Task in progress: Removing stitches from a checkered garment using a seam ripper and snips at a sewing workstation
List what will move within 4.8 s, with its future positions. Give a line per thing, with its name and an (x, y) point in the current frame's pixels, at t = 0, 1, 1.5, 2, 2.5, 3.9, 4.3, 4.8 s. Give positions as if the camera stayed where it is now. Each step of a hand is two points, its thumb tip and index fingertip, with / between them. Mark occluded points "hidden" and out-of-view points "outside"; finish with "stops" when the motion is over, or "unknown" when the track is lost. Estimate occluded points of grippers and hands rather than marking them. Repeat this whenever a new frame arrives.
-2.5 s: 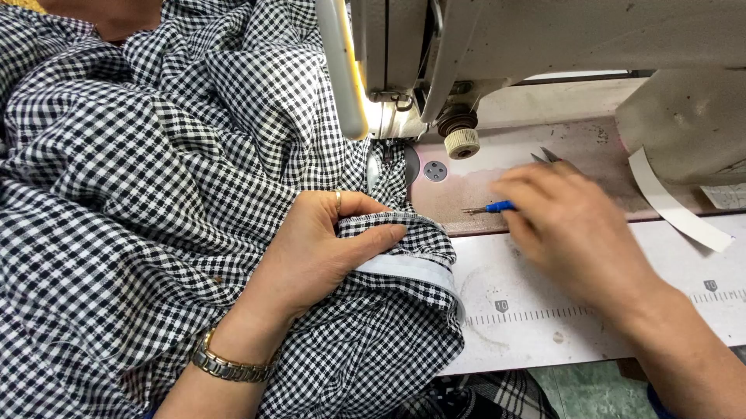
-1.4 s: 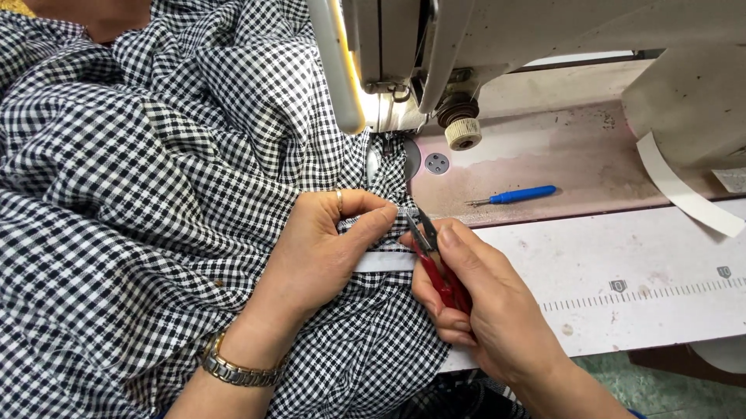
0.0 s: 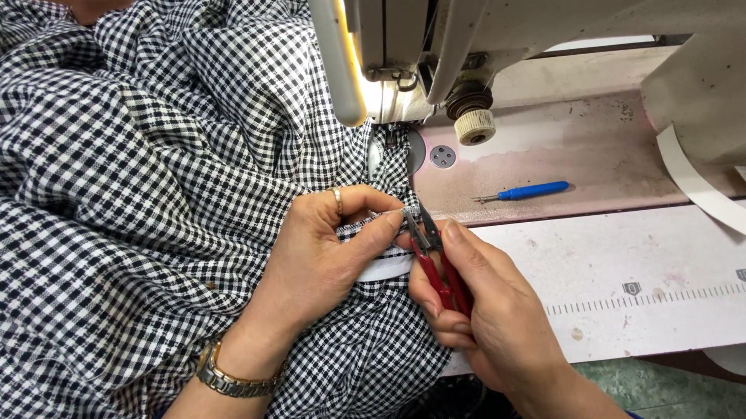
left hand: (401, 217)/(410, 226) (399, 225)/(412, 226) (403, 228)/(410, 218) (404, 231)/(413, 217) (411, 229)/(408, 214) (401, 233)/(398, 236) (407, 240)/(402, 236) (412, 245)/(404, 237)
right hand: (446, 225)/(398, 244) (438, 232)/(410, 259) (450, 237)/(412, 255) (448, 234)/(417, 258) (448, 232)/(423, 262) (445, 237)/(404, 260) (448, 241)/(404, 260) (449, 241)/(407, 267)

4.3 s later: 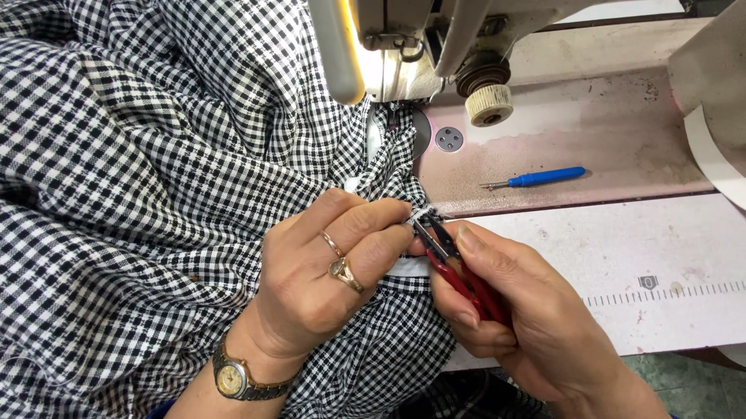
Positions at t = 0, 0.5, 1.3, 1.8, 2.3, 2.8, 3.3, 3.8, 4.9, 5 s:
left hand: (415, 235)/(409, 229) (420, 240)/(411, 231) (424, 236)/(410, 235) (421, 236)/(407, 235) (418, 241)/(407, 239) (418, 248)/(409, 239) (405, 244)/(411, 240) (407, 245)/(409, 239) (403, 249)/(412, 245) (405, 243)/(411, 244)
right hand: (458, 234)/(410, 253) (460, 234)/(413, 261) (461, 234)/(411, 262) (461, 237)/(417, 266) (460, 239)/(421, 270) (450, 239)/(415, 273) (456, 240)/(419, 277) (456, 240)/(420, 279) (453, 236)/(436, 282) (459, 238)/(433, 279)

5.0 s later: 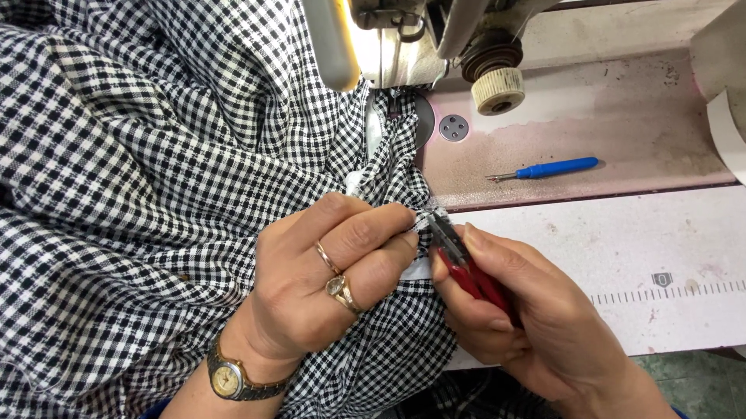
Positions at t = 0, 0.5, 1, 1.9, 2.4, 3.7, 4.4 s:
black-and-white checkered garment: (203, 192) (204, 192) (205, 193) (209, 189) (158, 188) (151, 221) (150, 205)
red thread snips: (467, 269) (467, 278) (464, 278) (588, 133) (645, 124) stops
blue seam ripper: (545, 169) (545, 169) (545, 169) (545, 169) (558, 165) (499, 305) (454, 210)
left hand: (407, 242)/(414, 242) (404, 243)/(414, 242) (405, 243)/(412, 242) (421, 210)/(405, 172) (429, 209)/(429, 201) (398, 231)/(397, 222) (390, 202)/(387, 204)
right hand: (465, 235)/(437, 277) (465, 238)/(433, 292) (463, 238)/(430, 287) (581, 148)/(579, 152) (543, 184)/(538, 149) (444, 245)/(426, 216) (471, 207)/(424, 189)

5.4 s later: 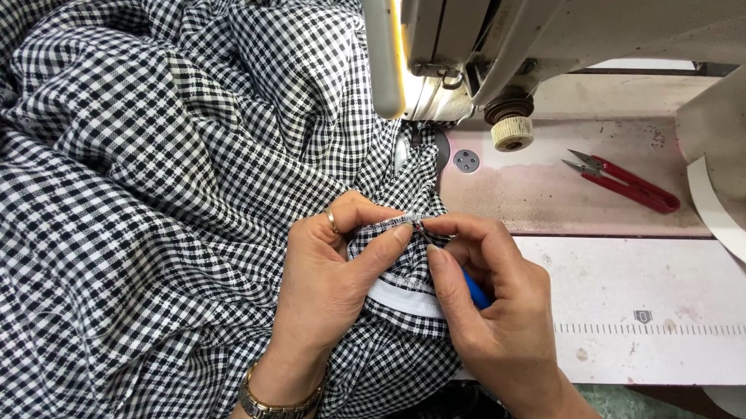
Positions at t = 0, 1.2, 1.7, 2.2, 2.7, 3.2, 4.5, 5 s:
black-and-white checkered garment: (221, 200) (220, 201) (218, 207) (212, 211) (211, 216) (209, 219) (214, 219) (216, 219)
blue seam ripper: (473, 289) hidden (480, 309) (462, 300) (459, 300) (456, 298) (457, 297) (468, 274)
left hand: (408, 228)/(405, 223) (417, 232)/(406, 238) (410, 231)/(401, 235) (377, 225)/(405, 238) (380, 228)/(402, 238) (387, 225)/(396, 246) stops
right hand: (433, 255)/(428, 228) (443, 230)/(419, 208) (438, 267)/(420, 236) (421, 265)/(415, 225) (419, 264)/(414, 227) (415, 261)/(411, 228) (419, 260)/(414, 227) (426, 252)/(407, 218)

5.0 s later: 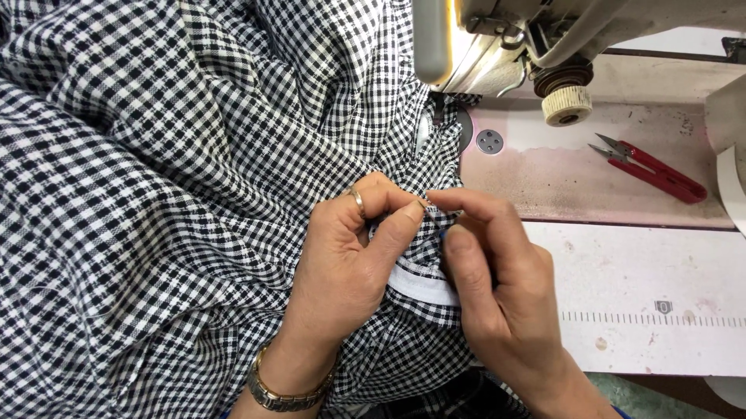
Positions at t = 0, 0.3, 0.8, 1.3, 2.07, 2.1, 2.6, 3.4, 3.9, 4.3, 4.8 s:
black-and-white checkered garment: (228, 189) (234, 184) (235, 190) (242, 197) (246, 190) (247, 190) (239, 193) (248, 162) (247, 167) (246, 169) (243, 172)
blue seam ripper: (503, 258) (510, 242) (522, 217) (548, 222) (602, 212) (599, 220) (544, 230) (473, 210) (518, 266) (515, 266) (509, 267)
left hand: (419, 206)/(422, 230) (430, 216)/(441, 224) (452, 243)/(458, 217) (458, 245)/(455, 228) (458, 226)/(449, 226) (459, 225)/(449, 225) (437, 211)/(422, 227) (443, 195)/(437, 191) (438, 190)/(449, 200) (435, 192)/(449, 198) (435, 188)/(442, 210)
right hand: (456, 234)/(435, 197) (449, 213)/(440, 213) (458, 252)/(444, 170) (471, 232)/(486, 231) (548, 213)/(561, 219) (544, 219)/(558, 226) (492, 229)/(508, 243) (497, 224)/(459, 208) (474, 219)/(461, 191) (472, 219)/(460, 194) (464, 220)/(457, 197)

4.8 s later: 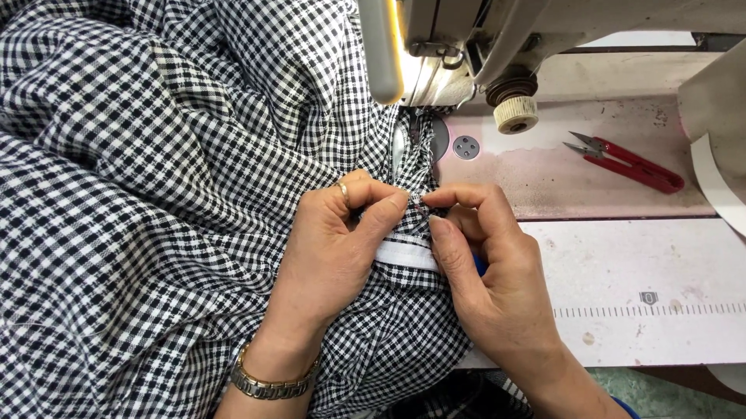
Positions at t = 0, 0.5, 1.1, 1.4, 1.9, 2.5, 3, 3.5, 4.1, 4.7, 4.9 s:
black-and-white checkered garment: (221, 196) (219, 199) (217, 202) (216, 206) (216, 208) (216, 210) (218, 209) (220, 206) (224, 212) stops
blue seam ripper: (480, 265) (478, 264) (475, 266) (474, 267) (473, 269) (470, 268) (468, 267) (486, 244) (511, 214) (543, 175) (540, 237)
left hand: (406, 196)/(415, 216) (404, 200)/(415, 216) (416, 213)/(408, 225) (392, 220)/(406, 223) (387, 209)/(402, 224) (393, 206)/(395, 229) (395, 209)/(396, 231) (404, 215)/(405, 236) (425, 228)/(415, 228) (425, 237)/(413, 237) (435, 234)/(424, 232)
right hand: (436, 224)/(427, 203) (435, 225)/(430, 207) (485, 198)/(459, 192) (434, 236)/(413, 219) (428, 237)/(416, 210) (425, 236)/(416, 212) (425, 234)/(416, 210) (478, 181)/(464, 170) (441, 216)/(460, 219) (522, 178)/(526, 177) (481, 241)/(470, 209)

